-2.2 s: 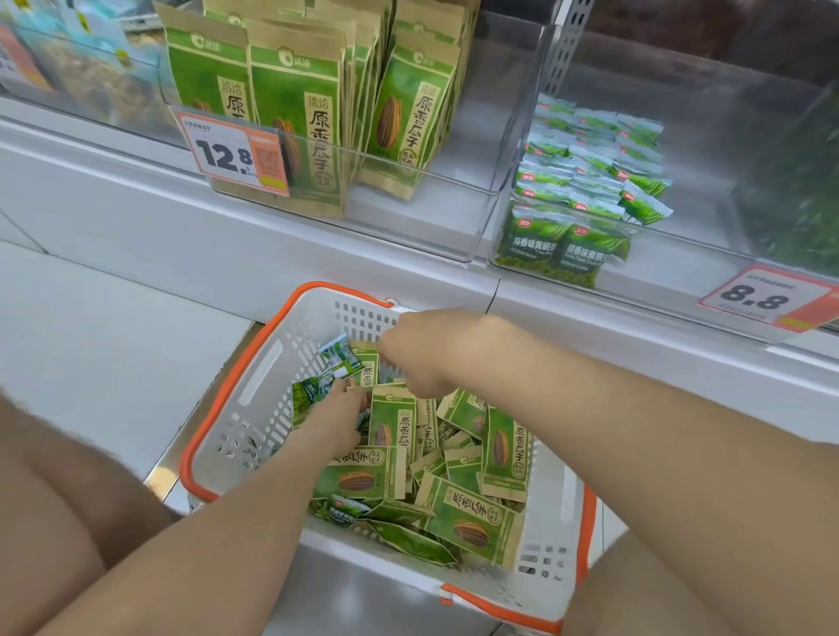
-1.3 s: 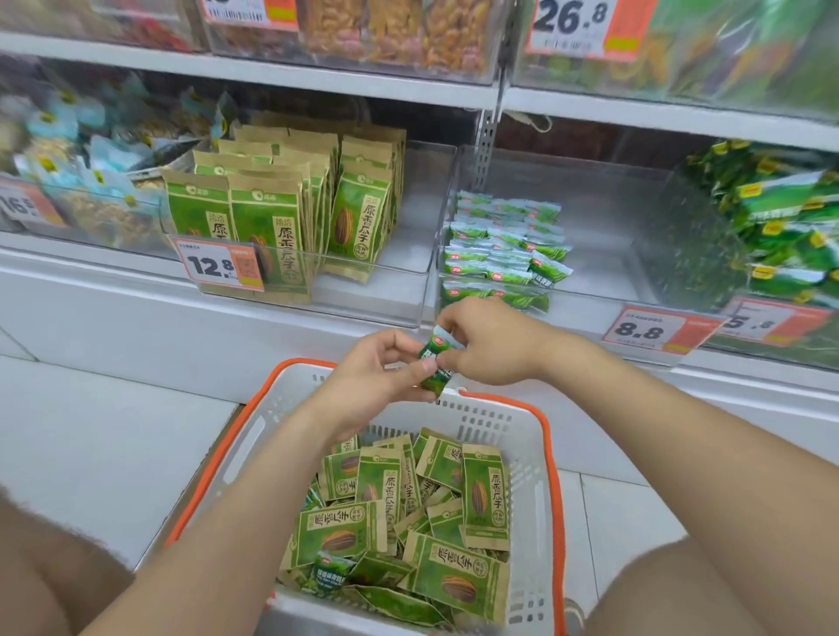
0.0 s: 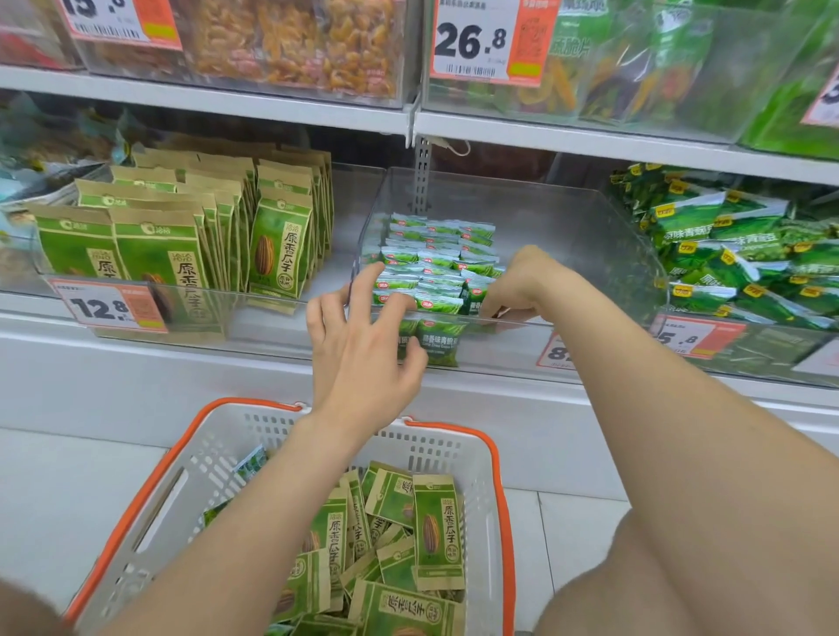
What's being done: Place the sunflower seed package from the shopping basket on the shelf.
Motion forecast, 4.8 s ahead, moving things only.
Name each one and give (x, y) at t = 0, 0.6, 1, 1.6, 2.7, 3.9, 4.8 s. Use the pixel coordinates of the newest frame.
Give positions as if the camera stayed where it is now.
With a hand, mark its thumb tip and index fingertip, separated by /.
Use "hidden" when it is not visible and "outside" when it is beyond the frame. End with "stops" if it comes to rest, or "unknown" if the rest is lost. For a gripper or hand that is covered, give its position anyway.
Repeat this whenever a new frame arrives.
small green snack packet: outside outside outside outside (378, 436) (480, 328) (476, 327)
left hand: (406, 344)/(402, 319) (402, 354)/(404, 309) (339, 372)/(348, 365) outside/(297, 617) (353, 379)/(357, 385) (412, 350)/(432, 322) (239, 433)/(269, 426)
right hand: (487, 319)/(502, 299) (484, 312)/(514, 295) (389, 371)/(388, 379) (328, 537)/(334, 533) (376, 446)/(384, 400) (467, 329)/(499, 296) (321, 453)/(330, 452)

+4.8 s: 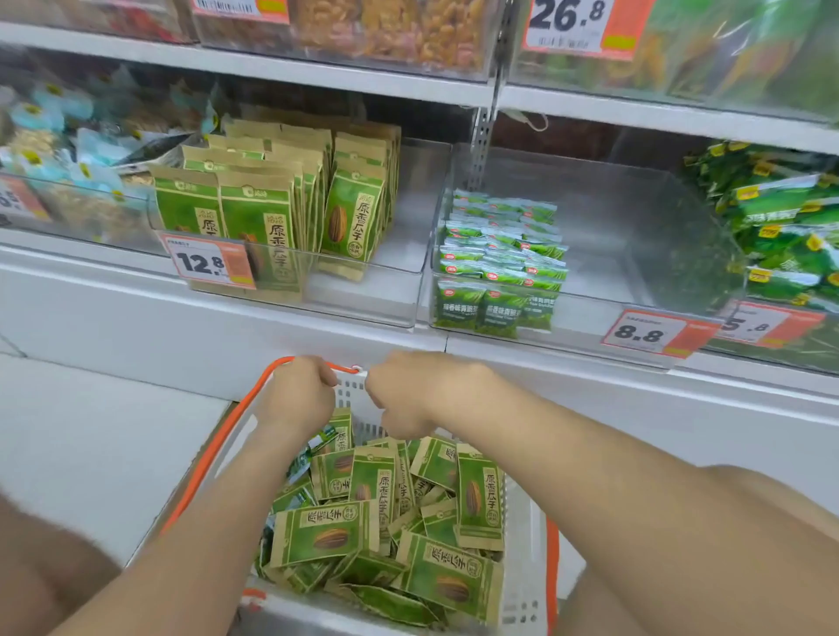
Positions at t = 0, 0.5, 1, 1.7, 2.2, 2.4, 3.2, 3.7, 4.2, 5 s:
small green snack packet: (319, 438) (319, 438) (317, 418) (430, 366) (541, 233) (561, 277) (547, 314) stops
green and tan sunflower seed package: (367, 569) (367, 569) (367, 569) (367, 569) (367, 569) (367, 569) (367, 569) (367, 569) (366, 565) (362, 335)
left hand: (309, 386)/(336, 383) (307, 457)/(333, 419) (337, 426)/(323, 418) (426, 377)/(424, 350) (465, 305)/(470, 277) (457, 321)/(484, 279) (451, 317)/(484, 276) (395, 402)/(418, 407) (369, 550)/(375, 544) (353, 247)/(360, 277)
right hand: (393, 406)/(402, 404) (366, 398)/(361, 398) (377, 388)/(376, 394) (424, 371)/(444, 348) (558, 237)/(551, 224) (584, 268)/(583, 263) (532, 297)/(562, 279) (417, 430)/(428, 430) (387, 465)/(392, 472) (365, 279)/(392, 286)

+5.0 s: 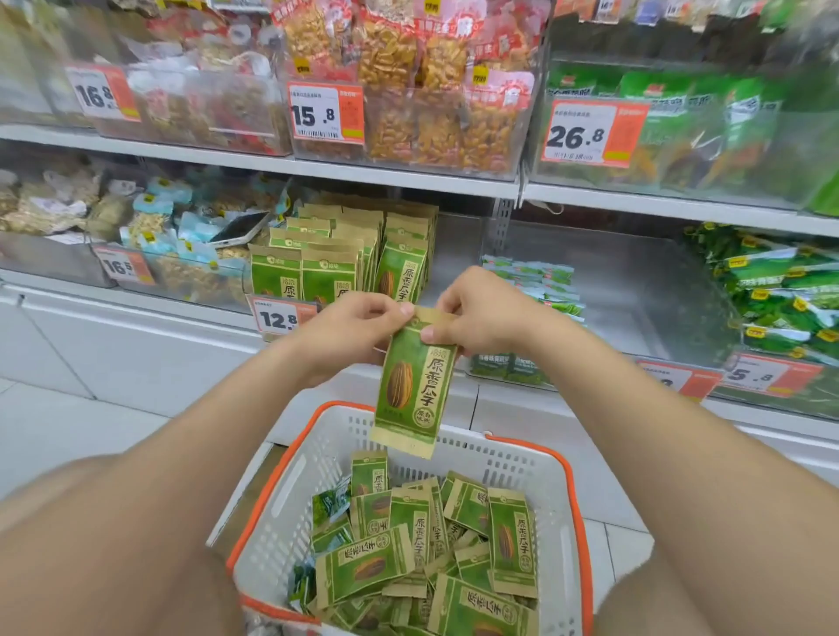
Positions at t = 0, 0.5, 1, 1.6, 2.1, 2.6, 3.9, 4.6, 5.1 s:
green and tan sunflower seed package: (416, 382) (414, 282) (397, 255) (387, 275) (386, 285) (390, 293) stops
green and tan sunflower seed package: (364, 564) (364, 564) (364, 564) (364, 564) (364, 564) (364, 564) (343, 577) (414, 402) (395, 350)
left hand: (412, 311)/(414, 334) (405, 345)/(416, 295) (336, 258)/(335, 240) (350, 287)/(347, 248) (345, 288)/(348, 251) (382, 406)/(375, 405) (375, 523)/(380, 523) (400, 450)/(410, 426) (364, 308)/(374, 354)
right hand: (421, 336)/(442, 342) (443, 238)/(448, 248) (404, 252)/(426, 233) (397, 271)/(424, 255) (395, 291)/(414, 289) (401, 384)/(410, 384) (452, 495)/(452, 500) (407, 375)/(420, 355) (400, 307)/(408, 318)

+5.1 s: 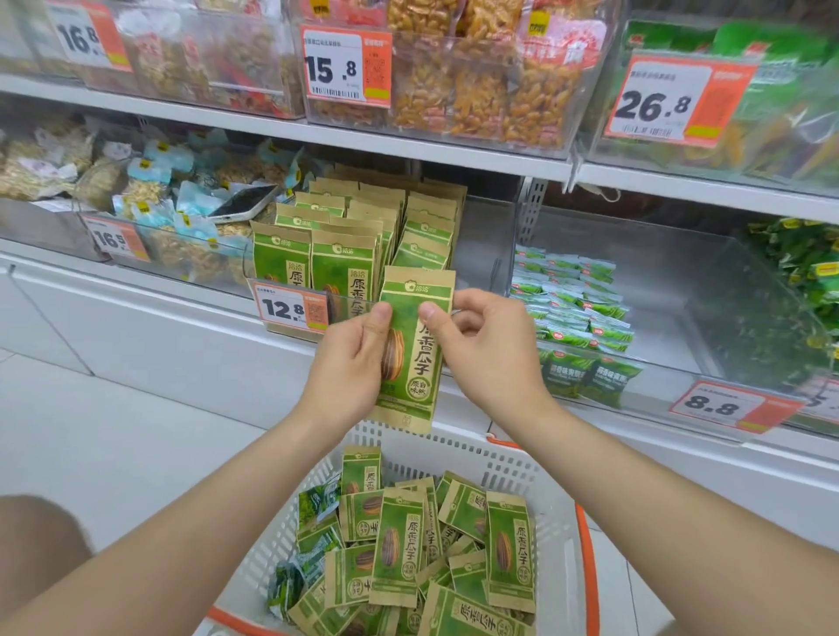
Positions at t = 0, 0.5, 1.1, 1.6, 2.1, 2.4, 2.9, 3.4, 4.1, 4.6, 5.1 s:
green and tan sunflower seed package: (413, 349) (421, 243) (417, 266) (413, 272) stops
green and tan sunflower seed package: (399, 547) (399, 547) (399, 547) (399, 547) (399, 547) (399, 547) (399, 547) (399, 547) (411, 521) (440, 431) (405, 379)
left hand: (384, 303)/(392, 358) (346, 294)/(352, 269) (369, 287)/(366, 283) (370, 289)/(369, 288) (369, 294)/(369, 296) (369, 294)/(369, 294) (409, 382)/(394, 391) (375, 542)/(423, 519) (448, 524)/(436, 511) (459, 450)/(452, 375) (383, 317)/(403, 328)
right hand: (426, 305)/(434, 317) (424, 253)/(448, 242) (397, 299)/(453, 264) (395, 276)/(453, 265) (412, 292)/(429, 282) (403, 286)/(421, 289) (419, 358)/(426, 354) (479, 526)/(484, 532) (475, 497)/(475, 496) (428, 417)/(426, 402) (427, 326)/(444, 373)

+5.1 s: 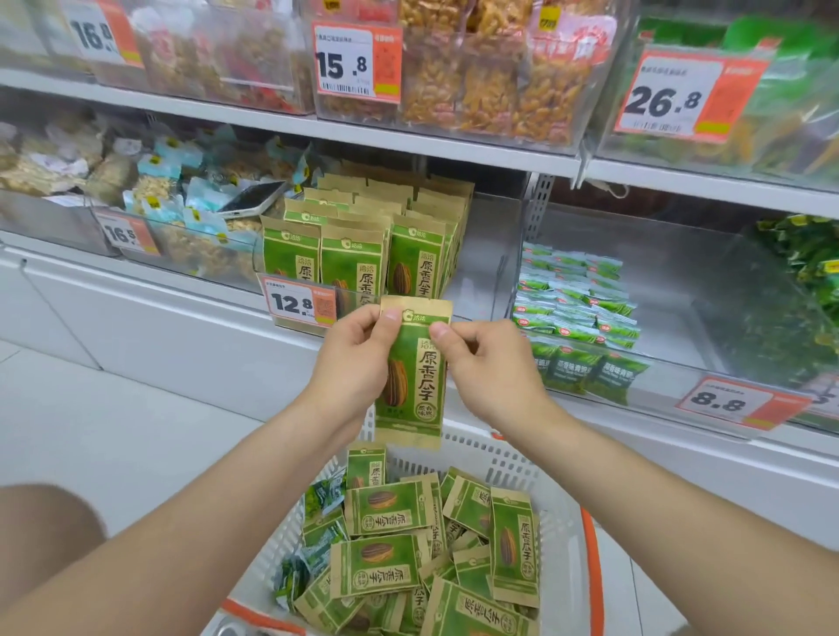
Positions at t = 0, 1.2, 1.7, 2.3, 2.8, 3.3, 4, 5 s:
green and tan sunflower seed package: (413, 372) (414, 274) (406, 271) (406, 271) (406, 271) (406, 271) (406, 271) hidden
green and tan sunflower seed package: (478, 615) (478, 615) (478, 615) (478, 615) (505, 569) (468, 434) (442, 263) (410, 278)
left hand: (392, 311)/(411, 322) (373, 305)/(383, 283) (431, 441)/(427, 439) (419, 596)/(469, 571) (491, 555)/(475, 545) (468, 370)/(450, 389) (372, 279)/(383, 275) (369, 293)/(376, 286)
right hand: (435, 320)/(452, 367) (427, 268)/(455, 239) (468, 450)/(472, 455) (522, 549)/(507, 543) (528, 523)/(518, 520) (455, 411)/(458, 411) (438, 256)/(456, 256) (404, 286)/(445, 269)

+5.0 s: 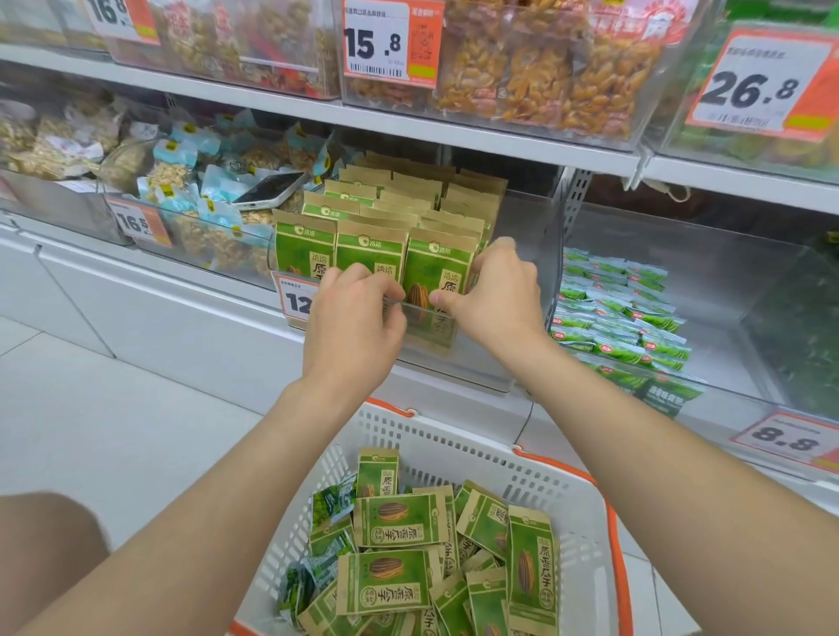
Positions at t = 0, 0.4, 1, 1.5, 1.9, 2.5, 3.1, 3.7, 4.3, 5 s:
green and tan sunflower seed package: (400, 519) (400, 519) (405, 519) (427, 523) (495, 456) (465, 327) (433, 300) stops
green and tan sunflower seed package: (388, 581) (388, 581) (388, 581) (388, 581) (388, 581) (388, 581) (388, 581) (388, 581) (394, 580) (460, 473)
left hand: (392, 297)/(399, 289) (426, 360)/(414, 368) (388, 536)/(426, 483) (432, 503)/(425, 504) (479, 415)/(487, 420) (404, 294)/(423, 299) (383, 327)/(395, 293) (419, 404)/(422, 394) (391, 576)/(395, 549) (453, 490)/(452, 457)
right hand: (429, 291)/(476, 273) (449, 373)/(448, 372) (485, 502)/(479, 500) (512, 501)/(511, 503) (507, 410)/(518, 405) (476, 296)/(482, 286) (443, 273)/(462, 285) (451, 428)/(445, 420) (482, 529)/(482, 539) (496, 432)/(481, 411)

